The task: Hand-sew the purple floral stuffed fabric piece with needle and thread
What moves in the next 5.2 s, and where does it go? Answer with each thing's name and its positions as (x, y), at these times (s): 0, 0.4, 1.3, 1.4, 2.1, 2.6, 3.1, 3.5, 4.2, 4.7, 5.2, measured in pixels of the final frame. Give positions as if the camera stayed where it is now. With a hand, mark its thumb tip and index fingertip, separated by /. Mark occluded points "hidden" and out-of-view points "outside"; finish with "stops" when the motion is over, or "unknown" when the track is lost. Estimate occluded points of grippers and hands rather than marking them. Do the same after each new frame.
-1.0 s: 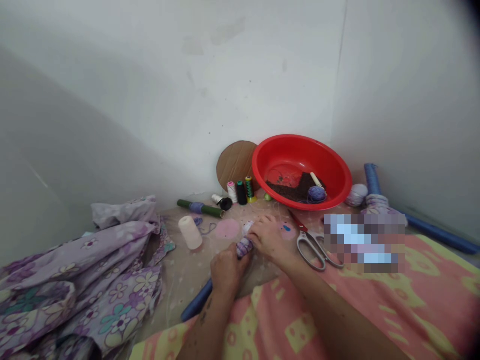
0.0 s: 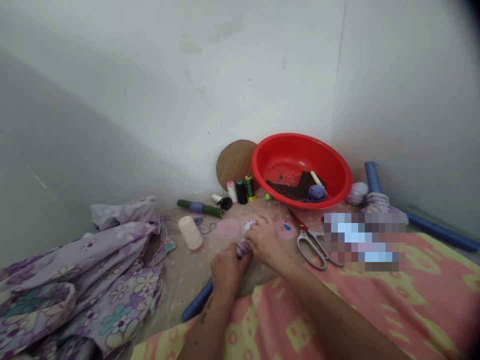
sewing needle with white thread: (245, 236) (273, 208) (260, 218) (260, 218) (245, 246) (246, 246) (247, 247) (246, 248) (244, 247) (248, 249) (243, 247)
right hand: (247, 237)/(248, 242) (277, 212)/(275, 213) (265, 219)/(264, 224) (266, 219)/(265, 224) (249, 247)/(245, 251) (251, 249)/(245, 249) (253, 251)/(246, 251) (251, 250)/(246, 252) (246, 248)/(245, 251) (251, 250)/(251, 253) (245, 247)/(248, 252)

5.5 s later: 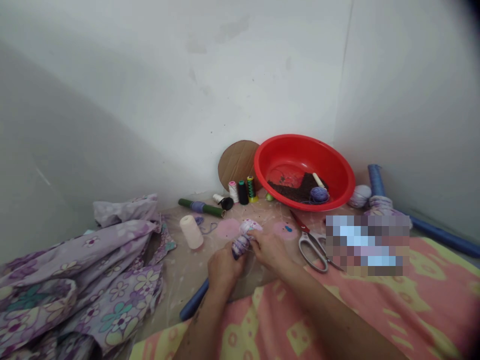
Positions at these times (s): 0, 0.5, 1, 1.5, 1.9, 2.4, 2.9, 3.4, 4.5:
sewing needle with white thread: (249, 236) (247, 247) (252, 242) (250, 262) (253, 236) (241, 237) (238, 234) (253, 218) (248, 235)
right hand: (254, 242)/(250, 236) (252, 253)/(248, 255) (258, 245)/(258, 251) (265, 275)/(250, 275) (258, 242)/(250, 237) (242, 243)/(243, 242) (241, 234)/(242, 237) (255, 216)/(252, 222) (255, 241)/(250, 242)

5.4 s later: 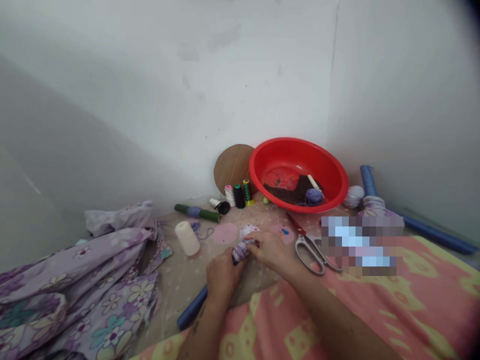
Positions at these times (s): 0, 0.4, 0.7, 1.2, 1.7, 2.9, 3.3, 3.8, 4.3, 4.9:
sewing needle with white thread: (247, 242) (245, 243) (261, 222) (245, 240) (259, 224) (274, 214) (254, 230) (243, 252) stops
right hand: (252, 243)/(244, 239) (248, 243)/(248, 248) (264, 223)/(263, 230) (249, 242)/(244, 238) (261, 227)/(258, 232) (278, 217)/(275, 220) (257, 234)/(254, 237) (247, 254)/(243, 258) (247, 255)/(239, 250) (248, 255)/(239, 250)

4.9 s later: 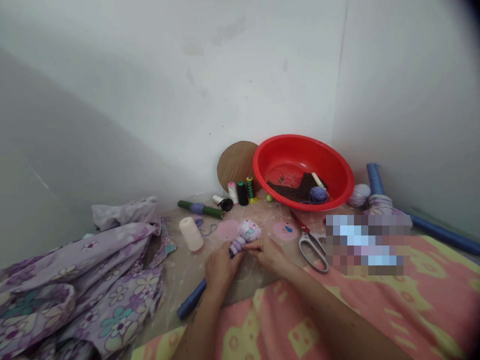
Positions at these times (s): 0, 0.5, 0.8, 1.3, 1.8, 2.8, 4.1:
right hand: (251, 252)/(242, 247) (250, 251)/(242, 247) (250, 252)/(242, 247) (250, 252)/(241, 247) (249, 251)/(243, 251) (246, 250)/(243, 249) (254, 266)/(251, 268)

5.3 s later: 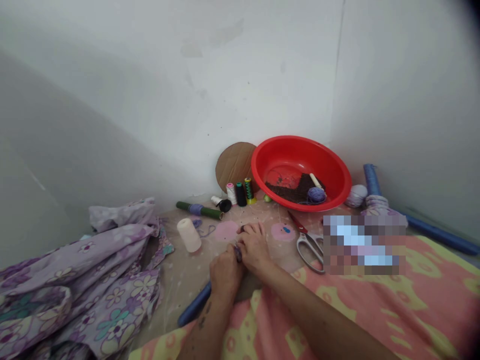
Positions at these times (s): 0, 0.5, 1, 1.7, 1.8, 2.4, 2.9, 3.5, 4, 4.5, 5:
sewing needle with white thread: (238, 236) (288, 202) (248, 233) (280, 209) (281, 209) (244, 241) (271, 214) (287, 208) (293, 204) (245, 240) (245, 248)
right hand: (240, 240)/(238, 243) (294, 200)/(291, 201) (251, 235)/(249, 235) (284, 210)/(282, 213) (286, 210)/(284, 209) (246, 242)/(246, 247) (273, 215)/(273, 220) (293, 206)/(291, 213) (298, 207)/(296, 205) (249, 242)/(244, 245) (248, 251)/(241, 251)

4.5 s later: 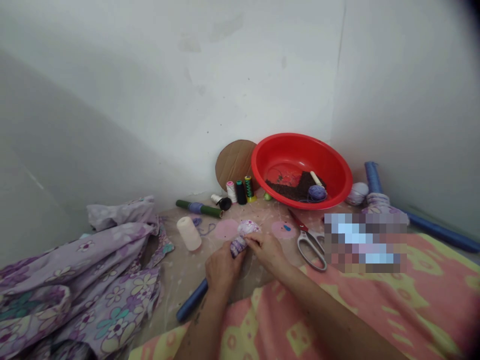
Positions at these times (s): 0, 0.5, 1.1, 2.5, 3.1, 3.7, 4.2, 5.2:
sewing needle with white thread: (245, 238) (245, 246) (243, 247) (243, 248) (242, 247) (242, 246) (241, 242) (253, 250)
right hand: (249, 240)/(244, 243) (248, 249)/(241, 249) (250, 251)/(241, 246) (247, 251)/(245, 251) (245, 250)/(244, 250) (246, 250)/(243, 248) (247, 254)/(241, 243) (258, 252)/(260, 256)

